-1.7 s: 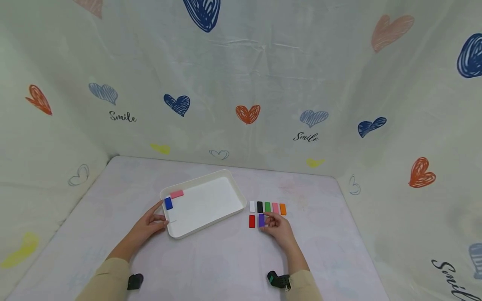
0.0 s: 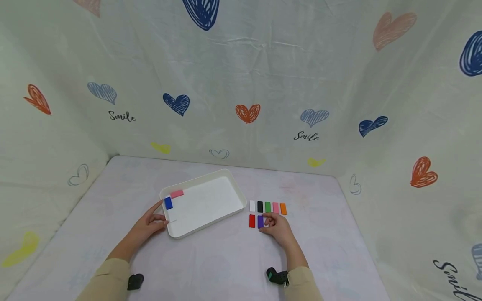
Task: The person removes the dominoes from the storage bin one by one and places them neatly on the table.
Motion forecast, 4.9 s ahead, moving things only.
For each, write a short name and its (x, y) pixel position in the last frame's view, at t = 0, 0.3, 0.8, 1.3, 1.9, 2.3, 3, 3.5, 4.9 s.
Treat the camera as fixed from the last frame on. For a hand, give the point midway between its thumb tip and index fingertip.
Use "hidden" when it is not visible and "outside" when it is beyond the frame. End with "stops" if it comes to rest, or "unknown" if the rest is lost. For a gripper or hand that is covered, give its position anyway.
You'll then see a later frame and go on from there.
pink domino: (177, 193) (177, 193) (177, 193) (177, 193) (177, 193) (177, 193) (176, 194) (176, 193) (181, 210)
right hand: (258, 224) (258, 224) (249, 221) (216, 221) (186, 212) (178, 205) (171, 200) (169, 201) (175, 213)

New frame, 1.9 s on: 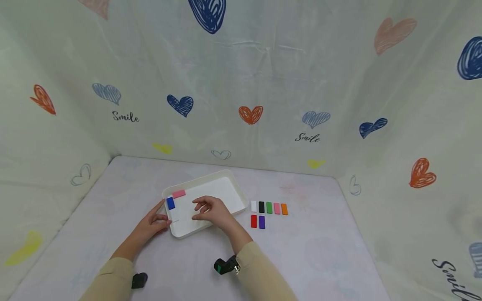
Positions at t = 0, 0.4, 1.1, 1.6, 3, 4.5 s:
pink domino: (179, 194) (179, 194) (179, 195) (179, 193) (183, 210) (208, 211)
right hand: (189, 212) (181, 205) (174, 201) (171, 201) (177, 213) (203, 214)

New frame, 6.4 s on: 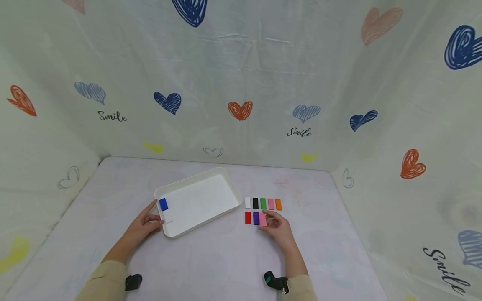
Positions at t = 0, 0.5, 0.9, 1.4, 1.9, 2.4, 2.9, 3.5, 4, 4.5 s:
right hand: (259, 221) (261, 220) (261, 221) (261, 221) (262, 221) (262, 220) (249, 223) (213, 218) (182, 214) (166, 213)

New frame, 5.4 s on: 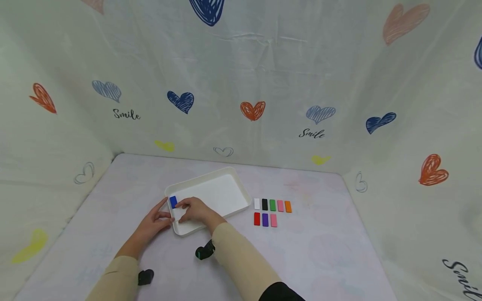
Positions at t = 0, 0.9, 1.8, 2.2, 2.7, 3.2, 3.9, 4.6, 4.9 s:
white domino: (178, 214) (179, 215) (193, 200) (206, 200) (222, 207) (241, 214) (276, 214) (287, 216) (284, 218)
right hand: (172, 217) (173, 218) (188, 201) (201, 201) (218, 208) (237, 216) (274, 215) (284, 219) (282, 220)

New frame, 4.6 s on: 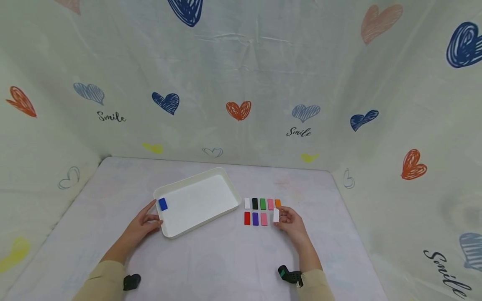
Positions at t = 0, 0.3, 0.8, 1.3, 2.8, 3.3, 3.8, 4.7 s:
right hand: (274, 217) (272, 219) (271, 220) (271, 221) (257, 213) (227, 208) (199, 202) (165, 211)

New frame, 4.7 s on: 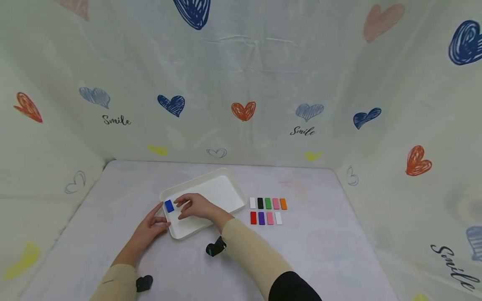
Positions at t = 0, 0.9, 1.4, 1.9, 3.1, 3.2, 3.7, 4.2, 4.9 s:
blue domino: (169, 206) (169, 206) (169, 206) (170, 209) (176, 214) (176, 215) (181, 218) (193, 211) (230, 209)
right hand: (172, 212) (166, 210) (165, 209) (166, 212) (171, 218) (172, 218) (176, 222) (189, 215) (226, 213)

